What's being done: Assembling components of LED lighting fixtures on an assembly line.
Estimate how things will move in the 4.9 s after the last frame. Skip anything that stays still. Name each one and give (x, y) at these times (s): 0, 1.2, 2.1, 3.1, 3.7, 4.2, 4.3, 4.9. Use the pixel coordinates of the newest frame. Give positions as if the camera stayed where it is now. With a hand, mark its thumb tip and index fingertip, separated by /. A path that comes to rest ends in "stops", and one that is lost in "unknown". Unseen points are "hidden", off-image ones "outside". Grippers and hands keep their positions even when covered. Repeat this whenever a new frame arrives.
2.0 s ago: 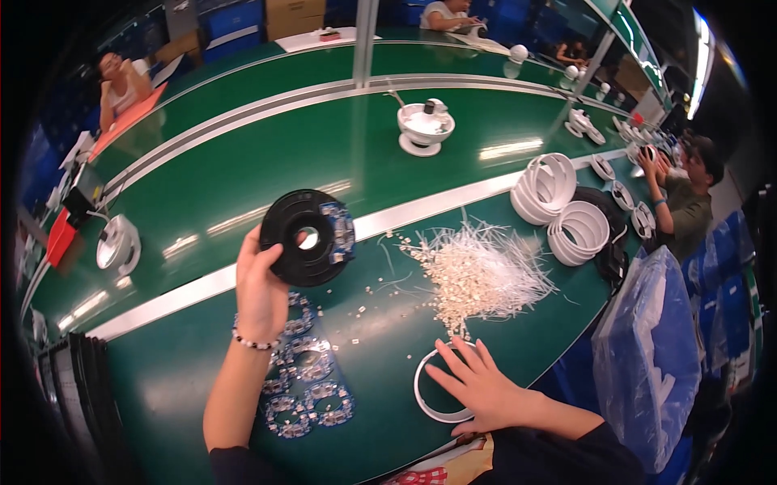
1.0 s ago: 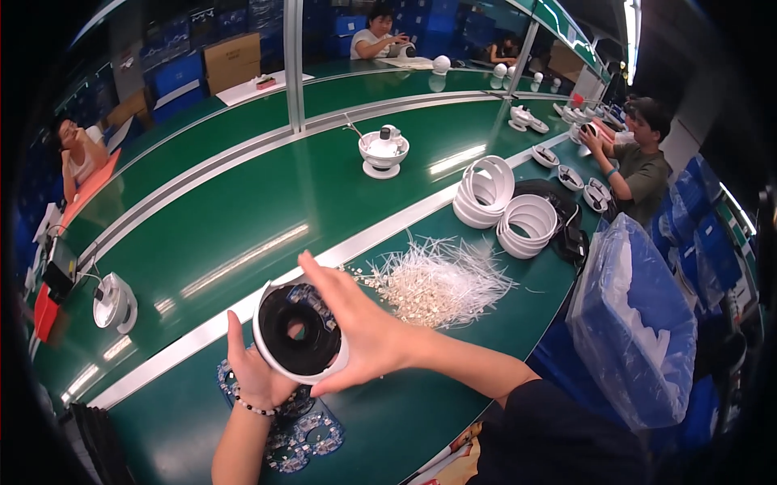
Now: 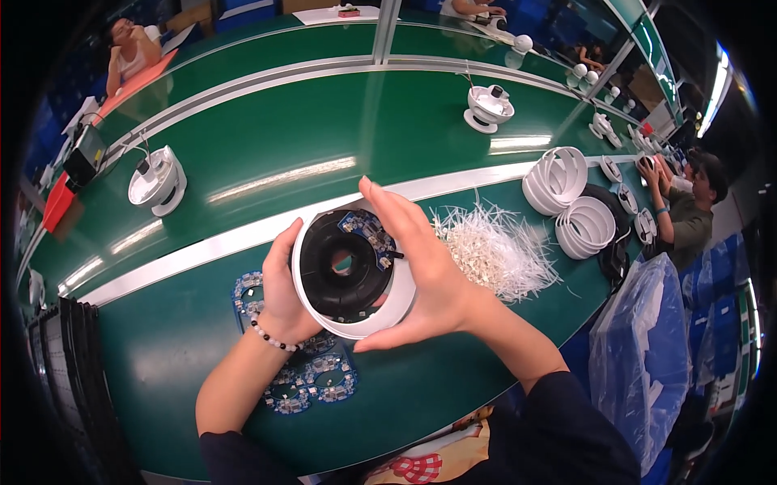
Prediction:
black round disc with circuit board: (345, 263) (348, 277) (334, 177) (499, 132) stops
white plastic ring: (353, 272) (350, 280) (335, 176) (499, 134) stops
left hand: (291, 220)/(346, 211) (303, 240)/(351, 224) (237, 193)/(263, 188) unknown
right hand: (364, 337)/(372, 190) (379, 330)/(344, 201) (345, 204)/(325, 185) (361, 384)/(351, 378) (367, 373)/(360, 368) (370, 378)/(359, 375) (361, 388)/(348, 382) (360, 393)/(347, 384)

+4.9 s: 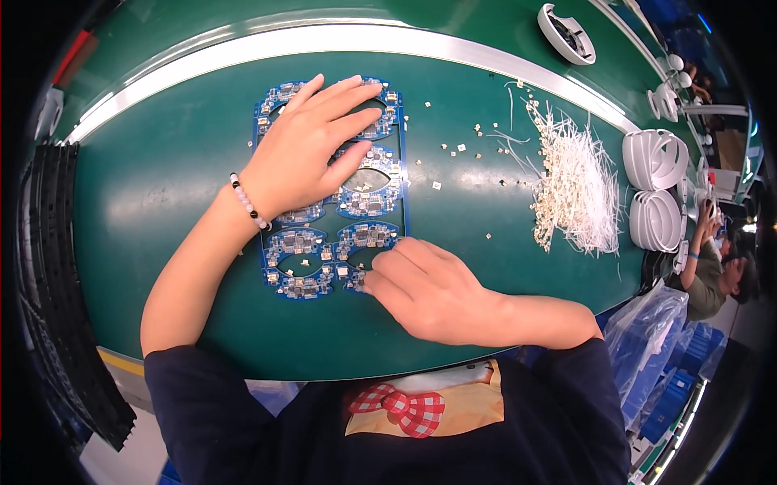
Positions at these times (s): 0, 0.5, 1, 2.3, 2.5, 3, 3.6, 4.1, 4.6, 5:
blue circuit board panel: (331, 190) (331, 190) (331, 190) (331, 190) (331, 190) (331, 190) (331, 190) (331, 190) (354, 167) (459, 86)
right hand: (389, 295)/(379, 279) (360, 278)/(352, 265) (353, 284)/(346, 273) (269, 290)/(275, 282) (264, 284)/(268, 276) (280, 303)/(270, 290) (306, 278)/(295, 270) (430, 243)/(441, 177) (446, 283)/(459, 183) (497, 265)/(510, 178)

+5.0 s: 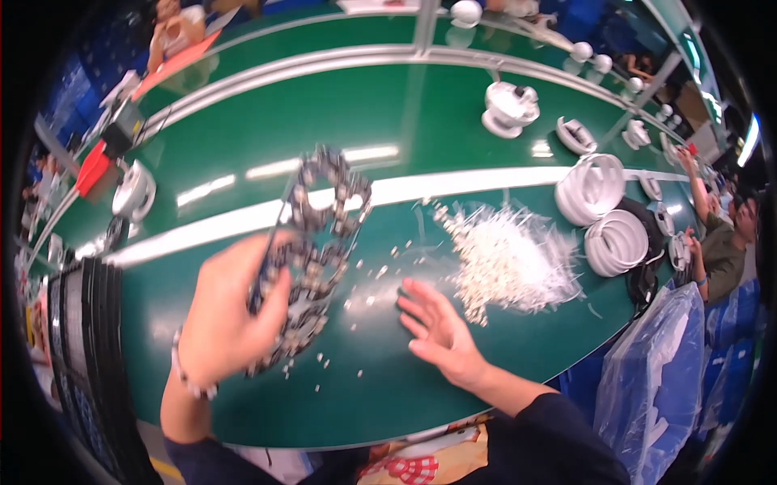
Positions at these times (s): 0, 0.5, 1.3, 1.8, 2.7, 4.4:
blue circuit board panel: (310, 257) (348, 222) (334, 193) (245, 187) (302, 291) (429, 322)
left hand: (280, 277)/(289, 239) (283, 228)/(306, 206) (304, 191)/(314, 177) (221, 179)/(222, 144) (269, 281)/(257, 243) (388, 328)/(358, 280)
right hand: (409, 348)/(414, 283) (432, 334)/(432, 289) (437, 331)/(434, 293) (448, 336)/(439, 301) (448, 350)/(439, 316) (581, 340)/(581, 310)

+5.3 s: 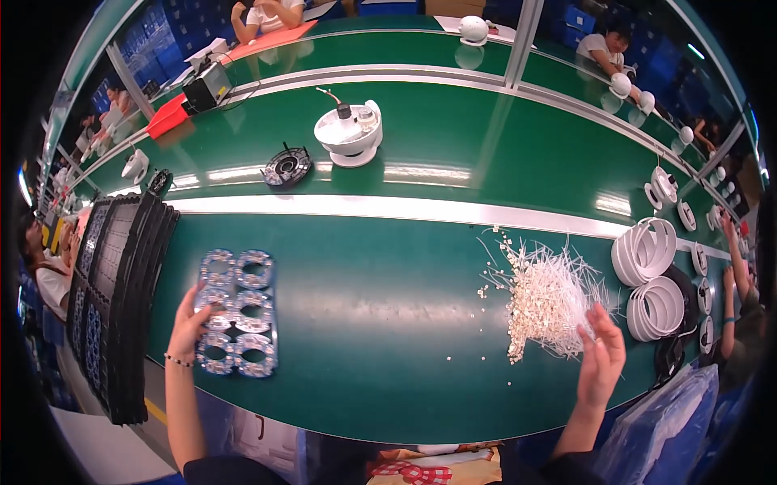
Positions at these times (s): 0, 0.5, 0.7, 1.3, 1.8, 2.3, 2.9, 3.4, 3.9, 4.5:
blue circuit board panel: (236, 313) (228, 292) stops
black round disc with circuit board: (287, 167) (287, 167) (287, 167) (321, 140) (422, 189) (406, 191) (418, 265) (419, 269) (416, 263) (427, 240)
white plastic ring: (659, 307) (659, 307) (659, 307) (680, 314) (440, 358) (480, 286) (426, 262) (421, 268) (433, 257) (444, 241)
left hand: (211, 306)/(206, 282) (211, 182)/(206, 174) (279, 141)/(267, 126) (293, 141)/(291, 128) (400, 199)/(393, 172) (397, 207)/(391, 178) (391, 230)/(432, 234) (378, 222)/(438, 236) (419, 237)/(446, 233) (407, 210)/(428, 214)
right hand: (597, 344)/(599, 322) (620, 302)/(631, 290) (641, 314)/(653, 304) (656, 313)/(660, 318) (393, 397)/(408, 375) (453, 331)/(505, 236) (405, 304)/(442, 222) (404, 308)/(438, 223) (410, 286)/(450, 220) (453, 341)/(480, 278)

